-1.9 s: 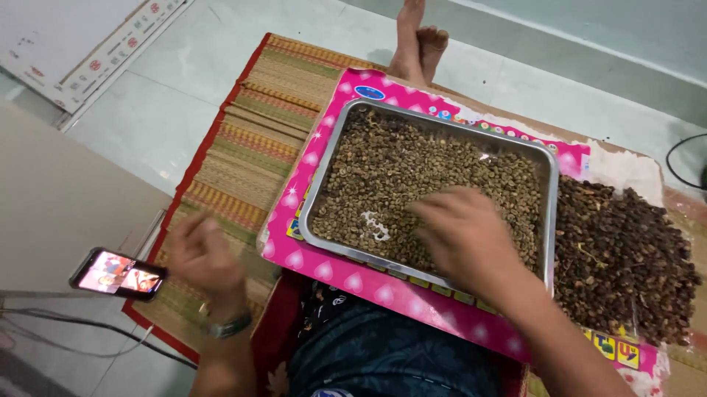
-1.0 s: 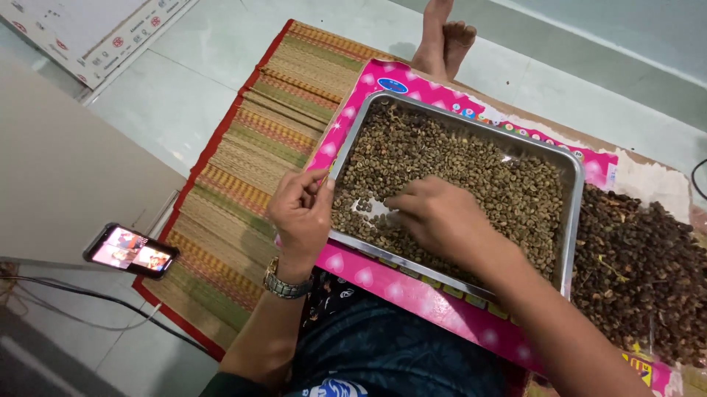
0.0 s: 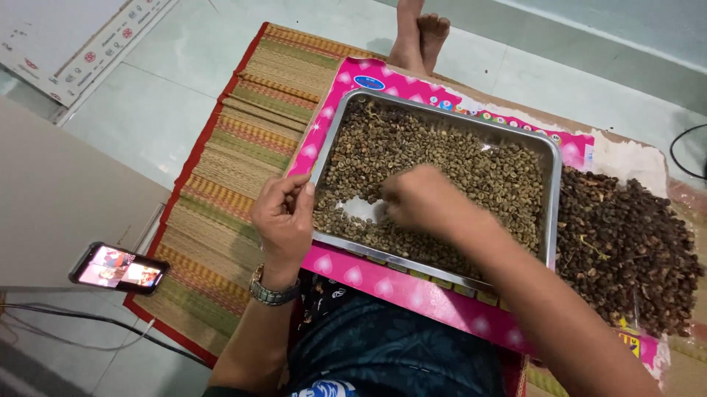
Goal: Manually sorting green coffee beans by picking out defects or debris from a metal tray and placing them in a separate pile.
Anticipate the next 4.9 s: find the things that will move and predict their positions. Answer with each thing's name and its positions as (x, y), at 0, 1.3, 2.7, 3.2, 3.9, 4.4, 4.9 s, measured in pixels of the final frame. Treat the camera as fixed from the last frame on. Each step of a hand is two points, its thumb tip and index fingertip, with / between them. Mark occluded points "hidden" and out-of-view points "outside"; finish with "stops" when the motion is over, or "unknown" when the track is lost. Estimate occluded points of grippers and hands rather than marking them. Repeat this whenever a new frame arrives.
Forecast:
left hand: (307, 182)/(308, 175) (313, 185)/(313, 180) (313, 182)/(315, 177) (314, 183)/(316, 178) (313, 185)/(315, 180) (355, 211)/(345, 211) (355, 206)/(354, 207)
right hand: (393, 205)/(389, 206) (413, 190)/(410, 188) (415, 161)/(424, 181) (403, 208)/(401, 206) (398, 202)/(392, 197) (418, 172)/(410, 174) (387, 219)/(381, 215)

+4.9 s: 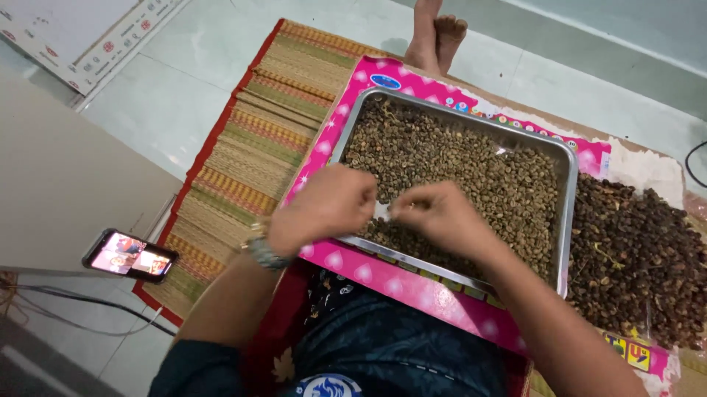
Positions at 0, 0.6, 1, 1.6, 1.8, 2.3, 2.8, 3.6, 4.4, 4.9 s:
left hand: (364, 206)/(363, 206) (348, 195)/(353, 184) (366, 214)/(373, 210) (374, 228)/(375, 224) (368, 212)/(369, 214) (363, 207)/(367, 206) (449, 210)/(445, 208) (370, 207)/(371, 200) (360, 205)/(359, 204) (356, 202)/(359, 201)
right hand: (395, 219)/(389, 215) (388, 225)/(387, 229) (408, 228)/(400, 225) (417, 240)/(407, 231) (419, 235)/(406, 226) (403, 237)/(407, 239) (441, 170)/(428, 192) outside/(674, 180) (422, 220)/(422, 216) (406, 222)/(407, 225)

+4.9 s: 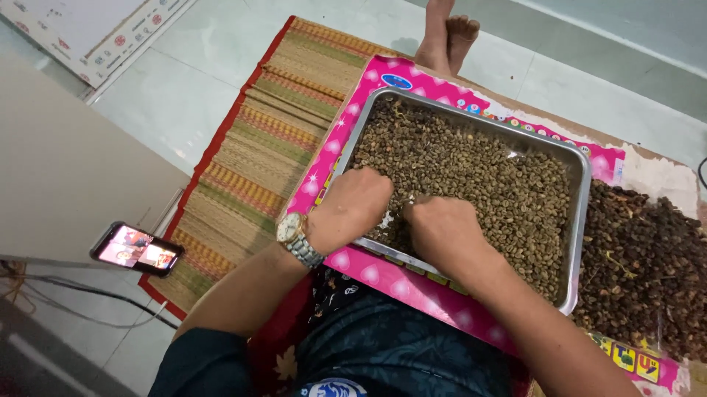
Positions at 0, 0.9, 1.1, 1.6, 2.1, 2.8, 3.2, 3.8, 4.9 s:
left hand: (369, 200)/(372, 199) (370, 198)/(374, 200) (375, 196)/(375, 199) (374, 196)/(384, 188) (386, 200)/(388, 198) (371, 197)/(371, 200) (371, 202)/(366, 202) (423, 182)/(425, 187) (359, 200)/(356, 202)
right hand: (419, 222)/(419, 225) (408, 223)/(410, 218) (405, 229)/(411, 220) (408, 235)/(417, 223) (414, 229)/(420, 223) (696, 239)/(701, 241) (661, 235)/(677, 220) (453, 170)/(432, 183) (401, 203)/(404, 202)

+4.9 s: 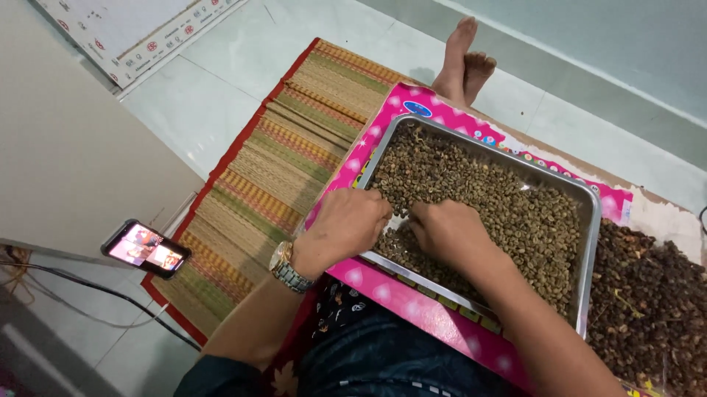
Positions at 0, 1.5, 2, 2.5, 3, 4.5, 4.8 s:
left hand: (379, 219)/(376, 220) (380, 218)/(384, 212) (383, 215)/(387, 218) (396, 218)/(397, 218) (471, 219)/(474, 219) (399, 225)/(405, 222) (391, 224)/(397, 215)
right hand: (419, 225)/(421, 224) (421, 230)/(415, 224) (429, 226)/(427, 219) (479, 223)/(473, 222) (475, 226)/(470, 231) (437, 234)/(436, 229) (424, 231)/(428, 228)

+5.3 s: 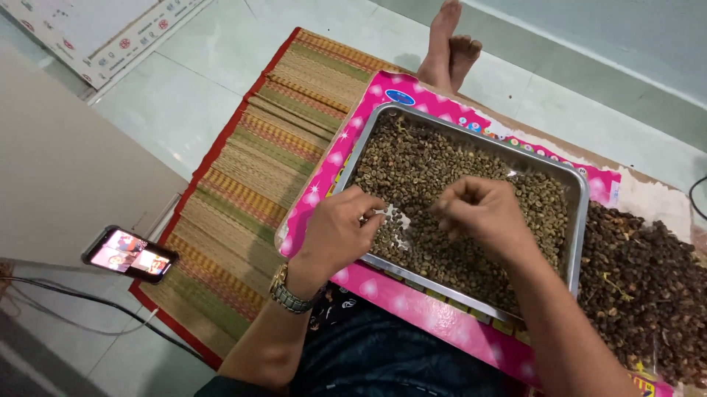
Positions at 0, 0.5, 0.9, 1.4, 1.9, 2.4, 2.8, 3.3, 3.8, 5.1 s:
handful of dark defective coffee beans: (455, 202) hidden hidden hidden (457, 204) hidden hidden hidden (481, 182) (465, 215)
left hand: (379, 219)/(384, 210) (383, 216)/(387, 209) (383, 219)/(387, 211) (380, 218)/(385, 211) (388, 212)/(398, 209) (367, 208)/(371, 197) (369, 212)/(370, 204) (369, 207)/(372, 201) (348, 201)/(356, 191) (351, 218)/(352, 214)
right hand: (441, 205)/(443, 207) (434, 214)/(430, 213) (424, 224)/(422, 222) (424, 214)/(423, 212) (461, 189)/(457, 189) (418, 212)/(415, 201) (400, 209)/(393, 202) (402, 208)/(402, 204) (492, 180)/(483, 178) (473, 194)/(452, 216)

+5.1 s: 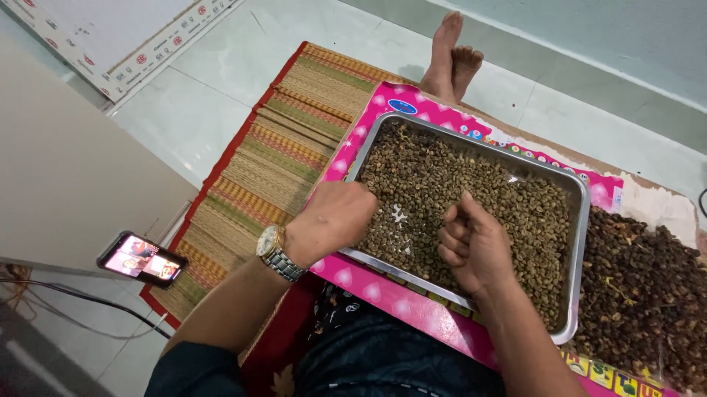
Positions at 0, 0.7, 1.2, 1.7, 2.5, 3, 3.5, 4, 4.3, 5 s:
handful of dark defective coffee beans: (463, 216) (458, 220) hidden hidden (434, 218) hidden hidden hidden hidden hidden
left hand: (352, 221)/(353, 216) (362, 213)/(359, 212) (363, 203)/(360, 209) (362, 206)/(366, 211) (413, 206)/(410, 211) (362, 192)/(367, 202) (333, 201)/(334, 218) (356, 217)/(351, 221) (332, 197)/(325, 208) (336, 214)/(336, 212)
right hand: (470, 196)/(450, 217) (466, 199)/(438, 213) (456, 196)/(433, 204) (447, 205)/(430, 208) (445, 191)/(421, 211) (569, 208)/(543, 233) (698, 262)/(688, 242) (645, 254)/(665, 231) (491, 253)/(484, 234) (406, 244)/(404, 242)

